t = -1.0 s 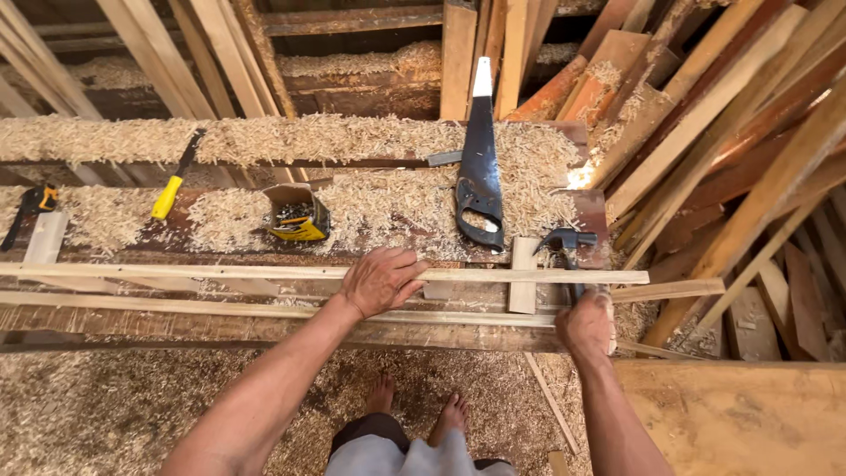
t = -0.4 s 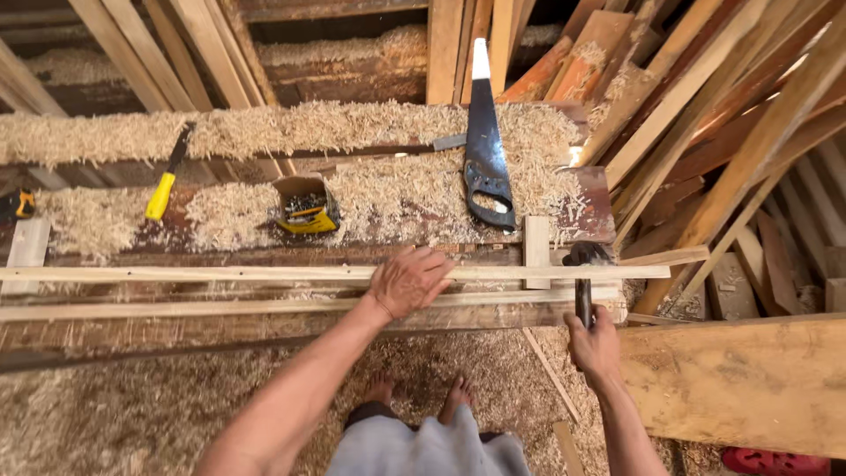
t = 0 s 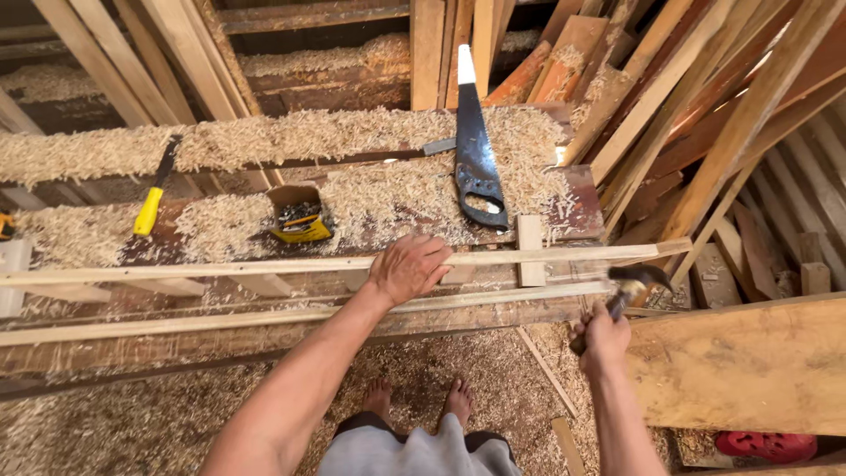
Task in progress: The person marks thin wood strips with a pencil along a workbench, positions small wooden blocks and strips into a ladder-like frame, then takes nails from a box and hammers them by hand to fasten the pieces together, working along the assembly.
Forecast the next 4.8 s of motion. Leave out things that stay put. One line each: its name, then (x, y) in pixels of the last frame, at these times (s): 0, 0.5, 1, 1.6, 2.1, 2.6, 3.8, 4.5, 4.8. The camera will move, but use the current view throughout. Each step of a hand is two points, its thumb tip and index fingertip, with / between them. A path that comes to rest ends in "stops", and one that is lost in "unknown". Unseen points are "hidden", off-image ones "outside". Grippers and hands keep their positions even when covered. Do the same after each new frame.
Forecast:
claw hammer: (621, 296) (534, 217) (494, 183) (499, 193) (506, 193) (517, 203) (509, 285) (428, 306) (426, 303)
small metal nail: hidden hidden hidden (464, 224) (461, 221) (457, 246) hidden hidden hidden
left hand: (446, 268)/(443, 255) (445, 266)/(443, 252) (443, 259)/(443, 249) (464, 223)/(469, 217) (460, 226)/(462, 218) (454, 253)/(460, 248) (455, 264)/(461, 250) (453, 267)/(455, 252) (451, 268)/(453, 254)
right hand: (594, 303)/(593, 309) (500, 252)/(516, 245) (464, 224)/(476, 216) (461, 232)/(478, 214) (463, 227)/(481, 214) (492, 230)/(500, 232) (503, 316)/(509, 304) (435, 324)/(449, 320) (437, 323)/(449, 323)

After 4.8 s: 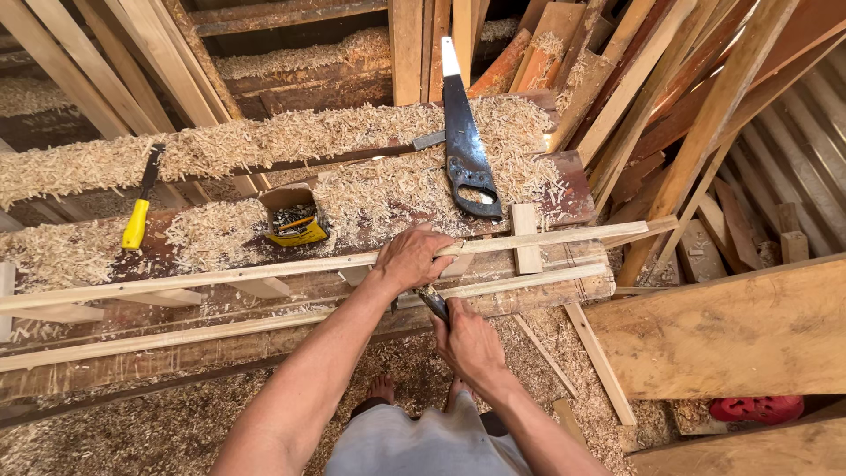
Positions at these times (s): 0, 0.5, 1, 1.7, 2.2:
claw hammer: (427, 296) (477, 306) (476, 305) (482, 302) (527, 252)
right hand: (440, 315)/(451, 314) (493, 326)/(499, 323) (493, 323)/(498, 321) (501, 319)/(505, 307) (523, 289)/(525, 282)

